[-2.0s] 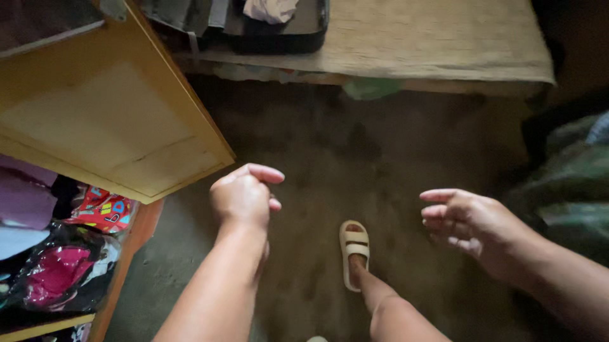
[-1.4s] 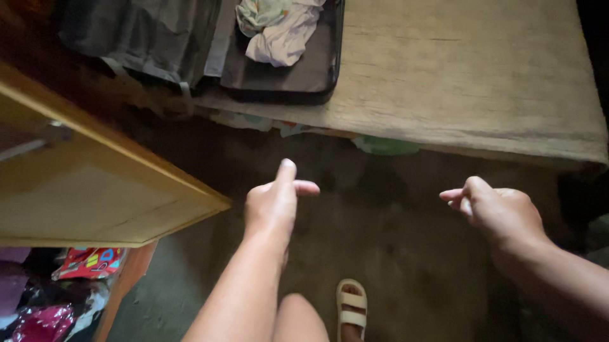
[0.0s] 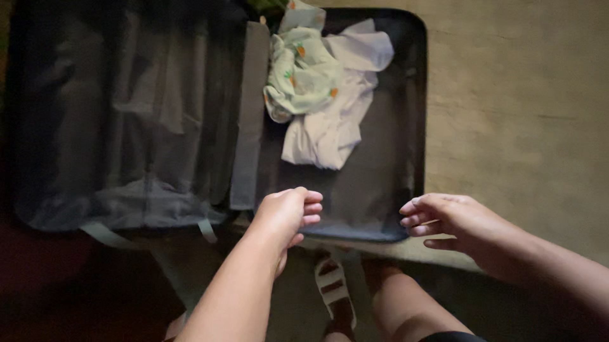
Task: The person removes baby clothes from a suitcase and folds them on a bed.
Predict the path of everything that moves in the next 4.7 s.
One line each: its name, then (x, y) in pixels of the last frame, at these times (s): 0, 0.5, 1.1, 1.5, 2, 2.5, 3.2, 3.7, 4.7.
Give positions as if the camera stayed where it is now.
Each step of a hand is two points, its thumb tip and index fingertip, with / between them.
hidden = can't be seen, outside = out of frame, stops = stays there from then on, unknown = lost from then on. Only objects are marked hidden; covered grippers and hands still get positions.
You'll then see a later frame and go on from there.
mint carrot-print baby garment: (301, 68) (301, 68) (301, 68) (297, 95) (334, 103) (451, 147) outside outside outside
left hand: (308, 198)/(319, 200) (310, 168)/(313, 173) (302, 155)/(303, 156) (283, 134)/(277, 132) (325, 140)/(334, 142) (406, 169)/(409, 180) (448, 126)/(458, 114) (472, 43)/(462, 58) outside
right hand: (419, 200)/(406, 215) (400, 170)/(391, 184) (403, 191)/(392, 200) (410, 210)/(399, 218) (416, 184)/(398, 198) (566, 161)/(511, 144) outside outside outside

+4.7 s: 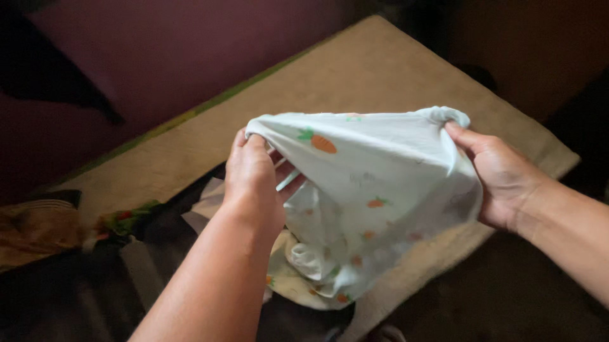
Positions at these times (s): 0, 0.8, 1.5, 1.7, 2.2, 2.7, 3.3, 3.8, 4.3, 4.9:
mint carrot-print baby garment: (366, 190) (304, 228) (369, 170) (364, 172) (357, 179) (378, 182) (379, 194) (369, 202) (396, 219) (378, 198)
left hand: (261, 132)/(273, 129) (286, 126)/(295, 147) (296, 142)/(283, 143) (260, 99)/(257, 102) (249, 106)/(255, 118) (288, 149)/(267, 145) (360, 162)/(338, 131) (269, 108)/(281, 121) (377, 174)/(352, 133) (274, 133)/(283, 136)
right hand: (451, 129)/(420, 142) (368, 157)/(363, 153) (439, 90)/(424, 104) (448, 91)/(419, 104) (439, 98)/(420, 121) (504, 114)/(485, 127) (418, 109)/(386, 135) (460, 130)/(447, 146) (463, 142)/(433, 139) (515, 122)/(483, 124)

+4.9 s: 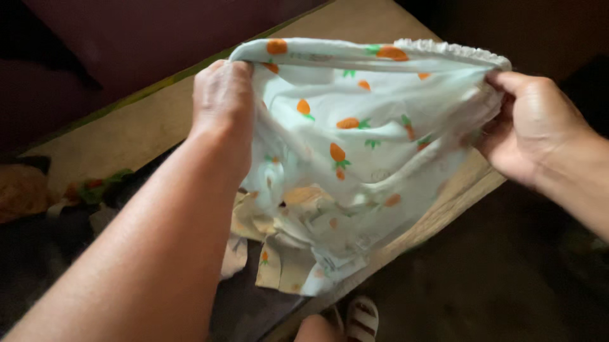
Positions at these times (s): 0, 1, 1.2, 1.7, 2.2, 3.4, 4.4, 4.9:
mint carrot-print baby garment: (352, 152) (285, 132) (303, 115) (330, 104) (342, 111) (343, 99) (338, 103) (337, 86)
left hand: (244, 69)/(256, 77) (262, 43)/(259, 46) (235, 53)/(226, 48) (305, 89)/(314, 83) (279, 83)/(288, 77) (281, 67)/(287, 71) (257, 74)/(273, 67) (265, 61)/(288, 40)
right hand: (493, 73)/(462, 79) (326, 74)/(315, 82) (324, 24)/(311, 42) (305, 29)/(296, 67) (319, 75)/(314, 91) (319, 67)/(308, 82) (315, 62)/(308, 88) (336, 46)/(304, 69)

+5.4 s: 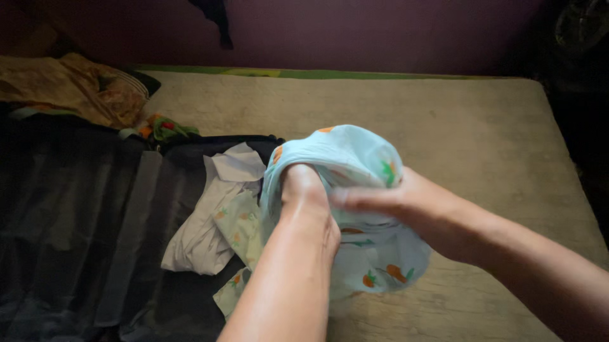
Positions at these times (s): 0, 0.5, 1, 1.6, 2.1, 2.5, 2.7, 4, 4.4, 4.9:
mint carrot-print baby garment: (347, 214) (365, 209) (351, 222) (348, 224) (386, 234) (340, 216) (315, 228) (367, 210) (343, 197) (306, 192)
left hand: (302, 145)/(328, 136) (345, 177)/(341, 175) (312, 156)/(332, 151) (298, 159)/(327, 153) (395, 186)/(410, 187) (170, 165)/(166, 145) (160, 180)/(36, 139) (356, 132)/(369, 138) (251, 83)/(292, 88) (55, 96)/(96, 81)
right hand: (347, 192)/(335, 177) (385, 162)/(359, 166) (339, 186)/(323, 195) (362, 193)/(339, 190) (413, 178)/(390, 179) (465, 158)/(456, 161) (444, 140)/(431, 148) (388, 234)/(391, 234) (441, 212)/(451, 201) (467, 197)/(485, 176)

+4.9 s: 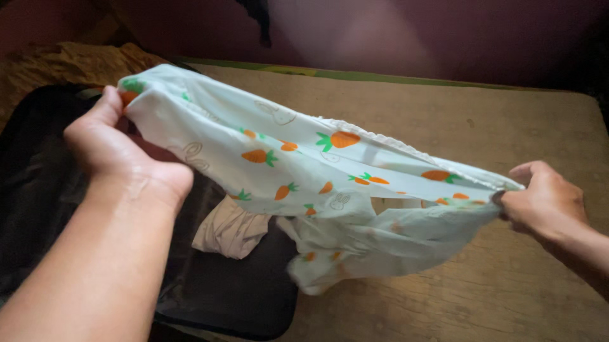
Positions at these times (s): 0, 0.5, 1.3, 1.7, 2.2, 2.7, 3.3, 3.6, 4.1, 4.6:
mint carrot-print baby garment: (328, 185) (355, 204) (384, 204) (388, 186) (381, 185) (374, 236) (356, 243) (378, 195) (415, 213) (402, 219)
left hand: (105, 82)/(140, 69) (258, 165)/(248, 167) (380, 148)/(400, 163) (384, 222)/(363, 239) (347, 153)/(370, 170) (333, 199)/(342, 218) (370, 170)/(373, 183) (403, 130)/(403, 148) (465, 161)/(467, 176) (452, 214)/(439, 204)
right hand: (497, 201)/(518, 179) (456, 167)/(427, 151) (441, 173)/(443, 180) (479, 140)/(470, 144) (444, 132)/(425, 133) (432, 168)/(424, 184) (426, 163)/(426, 153) (412, 161)/(393, 171) (414, 214)/(407, 207) (452, 169)/(424, 176)

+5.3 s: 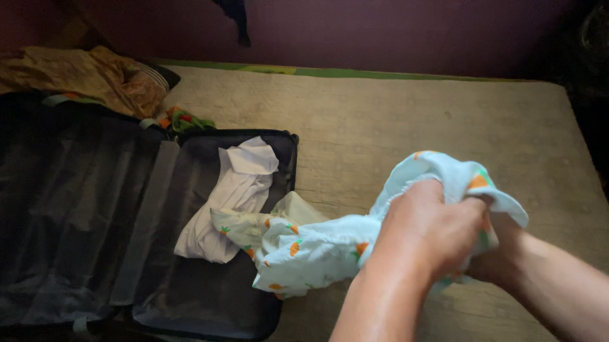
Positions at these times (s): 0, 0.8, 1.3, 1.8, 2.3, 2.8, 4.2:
mint carrot-print baby garment: (381, 223) (370, 227) (383, 230) (384, 226) (382, 222) (386, 225) (400, 212)
left hand: (474, 200)/(445, 209) (456, 214)/(429, 220) (470, 196)/(466, 213) (420, 226)/(411, 221) (474, 201)/(467, 194) (393, 197)/(400, 195) (426, 183)/(420, 184)
right hand: (430, 186)/(410, 193) (431, 176)/(409, 178) (435, 174)/(405, 176) (410, 222)/(403, 226) (440, 176)/(421, 183) (419, 183)/(399, 190) (419, 153)/(387, 161)

